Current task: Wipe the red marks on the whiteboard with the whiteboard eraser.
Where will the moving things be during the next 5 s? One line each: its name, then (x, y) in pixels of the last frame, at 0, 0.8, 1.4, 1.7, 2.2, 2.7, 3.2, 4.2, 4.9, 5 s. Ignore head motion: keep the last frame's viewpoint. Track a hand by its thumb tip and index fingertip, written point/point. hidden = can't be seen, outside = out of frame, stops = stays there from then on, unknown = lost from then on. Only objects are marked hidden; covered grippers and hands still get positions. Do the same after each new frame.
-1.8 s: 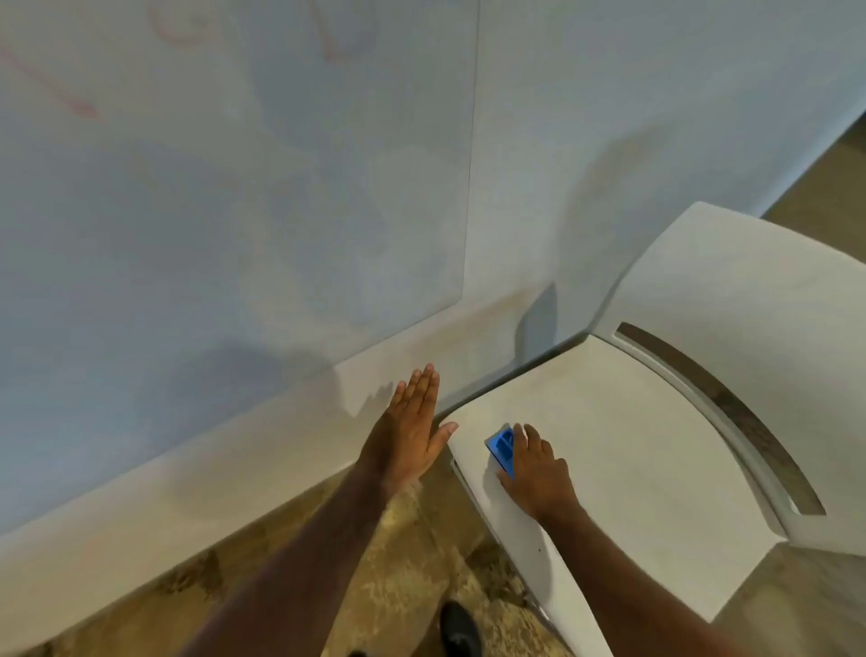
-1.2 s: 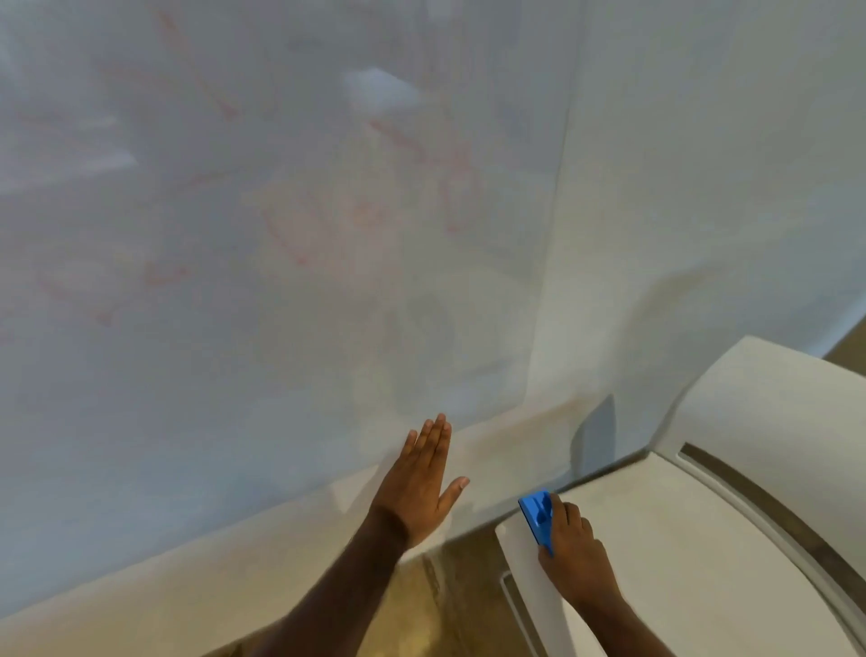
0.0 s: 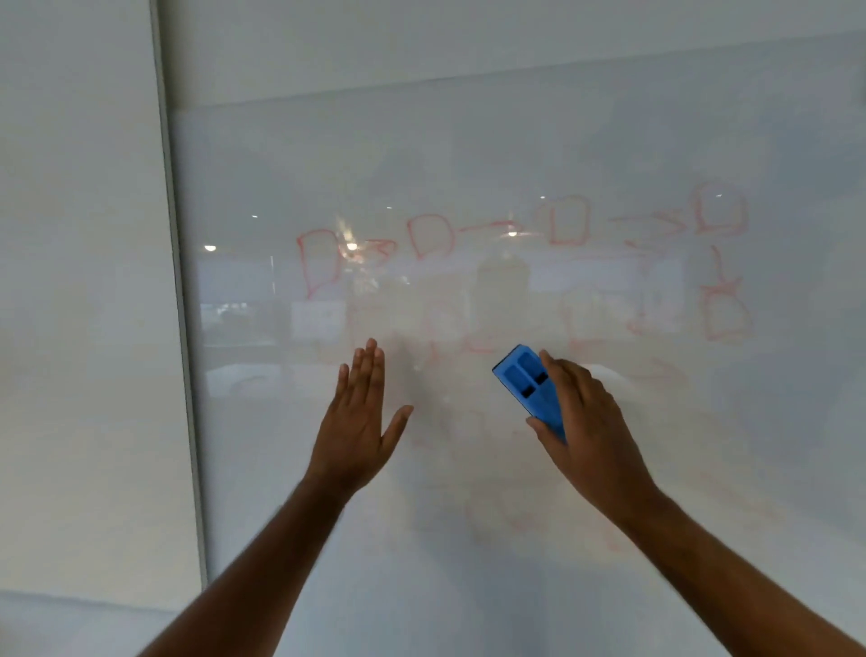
blue whiteboard eraser: (534, 390) (354, 221) (316, 254) (353, 246) (315, 261) (345, 247) (349, 277) (318, 277) (326, 281) (346, 272)
left hand: (406, 404)/(375, 352) (309, 284)/(270, 234) (312, 291)/(269, 236) (312, 294)/(270, 238) (307, 295)/(270, 243) (310, 299)/(269, 243) (308, 303)/(269, 248) stops
right hand: (532, 419)/(549, 355) (363, 242)/(361, 197) (329, 270)/(317, 233) (364, 257)/(350, 216) (329, 273)/(315, 236) (353, 262)/(340, 223) (362, 286)/(346, 254) (336, 287)/(318, 254) (346, 292)/(327, 257) (360, 284)/(343, 248)

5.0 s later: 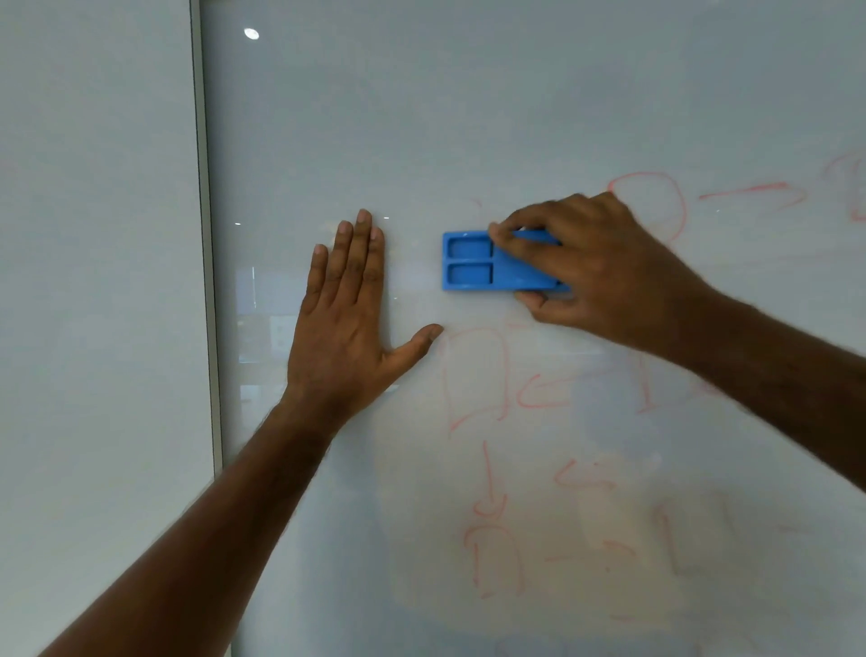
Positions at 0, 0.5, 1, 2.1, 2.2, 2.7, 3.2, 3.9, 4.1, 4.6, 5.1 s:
blue whiteboard eraser: (505, 261) (492, 236) (530, 162) (641, 247) (688, 271) (625, 193) (742, 214) (791, 227) (780, 148) (817, 257) (784, 218)
left hand: (430, 316)/(366, 229) (427, 312)/(366, 228) (424, 307)/(368, 228) (507, 194)/(463, 117) (505, 193)/(461, 116) (505, 194)/(463, 118) (508, 197)/(463, 124) (568, 186)/(523, 113) (604, 177)/(563, 102) (620, 183)/(582, 107) (661, 162)/(622, 85)
right hand: (528, 282)/(505, 221) (516, 267)/(500, 201) (542, 196)/(539, 126) (663, 276)/(657, 215) (702, 290)/(694, 234) (637, 233)/(638, 161) (755, 243)/(756, 169) (804, 245)/(813, 172) (776, 187)/(793, 108) (825, 282)/(832, 215) (794, 259)/(807, 190)

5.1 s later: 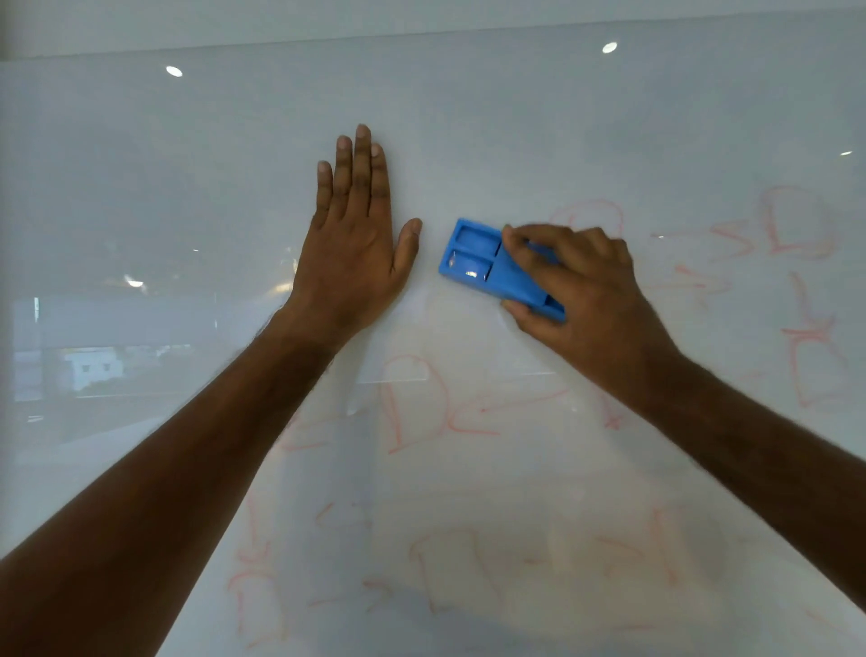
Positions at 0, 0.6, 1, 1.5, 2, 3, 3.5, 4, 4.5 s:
blue whiteboard eraser: (505, 268) (563, 210) (539, 307) (586, 199) (606, 276) (647, 182) (703, 208) (636, 282) (681, 193)
left hand: (406, 216)/(365, 146) (417, 228)/(370, 160) (415, 230)/(369, 161) (415, 231)/(370, 163) (416, 234)/(370, 165) (416, 233)/(370, 163) (418, 236)/(370, 164) (440, 254)/(387, 178) (533, 233)/(492, 153)
right hand: (518, 306)/(518, 244) (568, 241)/(572, 173) (560, 331)/(549, 275) (596, 226)/(601, 156) (627, 284)/(618, 224) (648, 218)/(662, 145) (712, 235)/(723, 162) (659, 307)/(656, 248) (689, 223)/(697, 153)

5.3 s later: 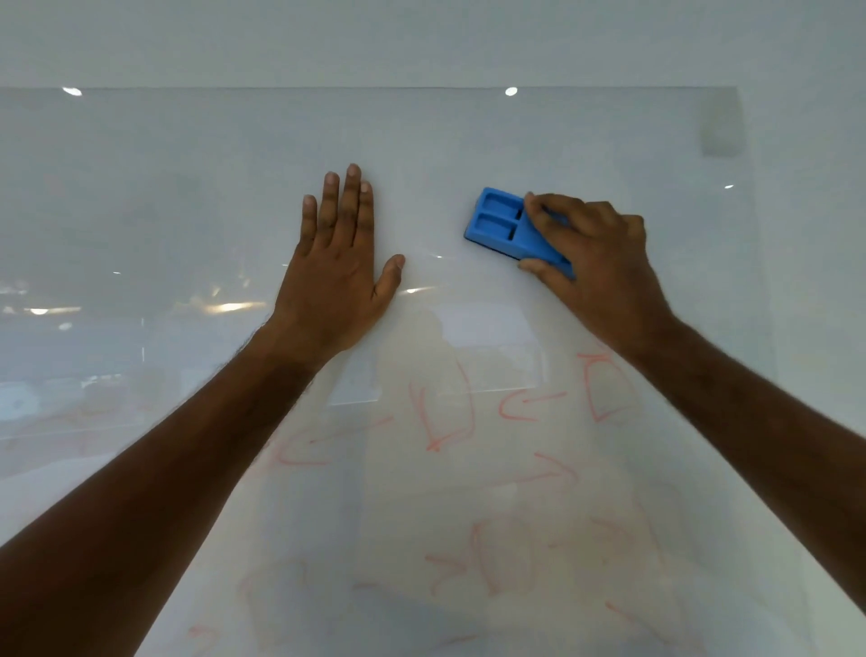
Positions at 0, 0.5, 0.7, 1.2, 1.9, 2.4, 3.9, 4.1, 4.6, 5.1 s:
blue whiteboard eraser: (521, 232) (594, 247) (569, 202) (638, 252) (629, 300) (587, 369) (623, 396) (604, 339) (591, 399) (520, 446)
left hand: (393, 252)/(356, 181) (402, 271)/(364, 199) (411, 264)/(372, 194) (415, 270)/(378, 200) (415, 272)/(379, 202) stops
right hand: (529, 258)/(535, 199) (598, 265)/(610, 204) (569, 233)/(583, 176) (644, 275)/(659, 219) (635, 319)/(648, 264) (599, 393)/(602, 342) (631, 413)/(638, 360) (604, 364)/(619, 312) (601, 425)/(602, 374) (540, 459)/(532, 414)

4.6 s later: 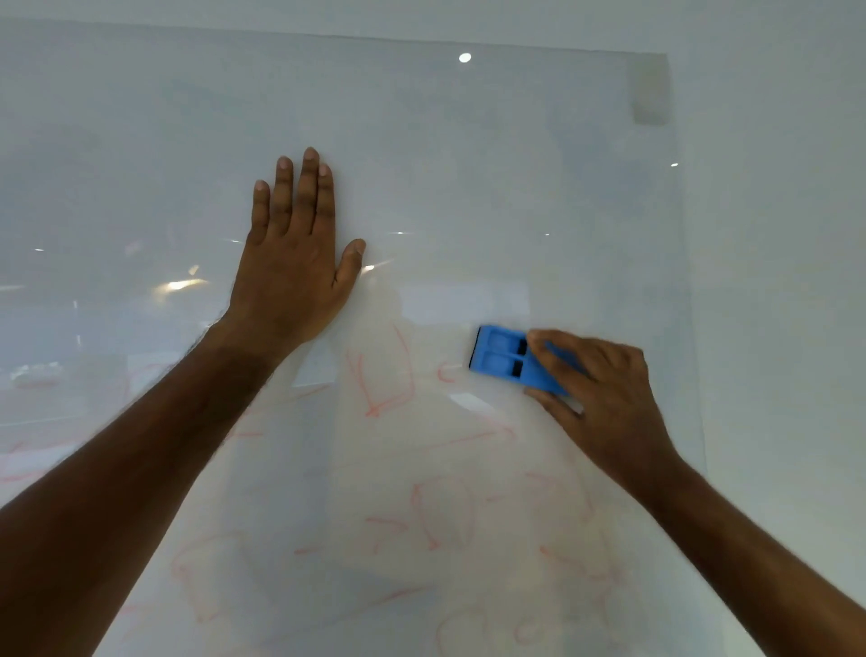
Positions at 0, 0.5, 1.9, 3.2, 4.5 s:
blue whiteboard eraser: (526, 360) (458, 407) (388, 427) (269, 427) (215, 424)
left hand: (352, 238)/(313, 167) (351, 241)/(313, 167) (221, 267)/(189, 191) (127, 299)/(105, 225) outside
right hand: (535, 385)/(536, 335) (477, 419)/(469, 376) (411, 438)/(395, 397) (297, 444)/(268, 399) (243, 448)/(219, 398)

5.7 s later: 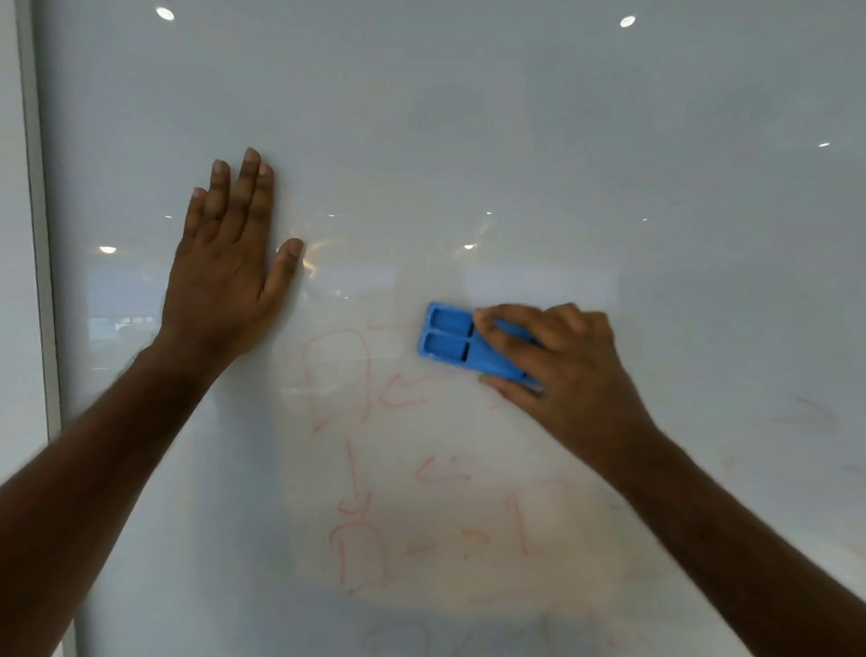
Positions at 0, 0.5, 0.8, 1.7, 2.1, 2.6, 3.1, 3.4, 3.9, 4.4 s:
blue whiteboard eraser: (479, 344) (522, 340) (440, 397) (435, 401) (336, 374) (365, 349) (384, 441) (344, 400) (408, 445) (385, 511)
left hand: (287, 240)/(253, 167) (282, 243)/(253, 171) (280, 246)/(250, 172) (274, 268)/(240, 195) (269, 271)/(240, 202) (248, 277)/(236, 216) (240, 283)/(235, 224) (234, 282)/(236, 227) (239, 284)/(235, 228) (245, 290)/(232, 231)
right hand: (489, 382)/(485, 324) (532, 361)/(532, 309) (462, 428)/(448, 379) (454, 415)/(435, 367) (357, 399)/(340, 341) (374, 371)/(366, 317) (412, 453)/(379, 412) (364, 429)/(342, 381) (429, 454)/(403, 416) (418, 503)/(386, 479)

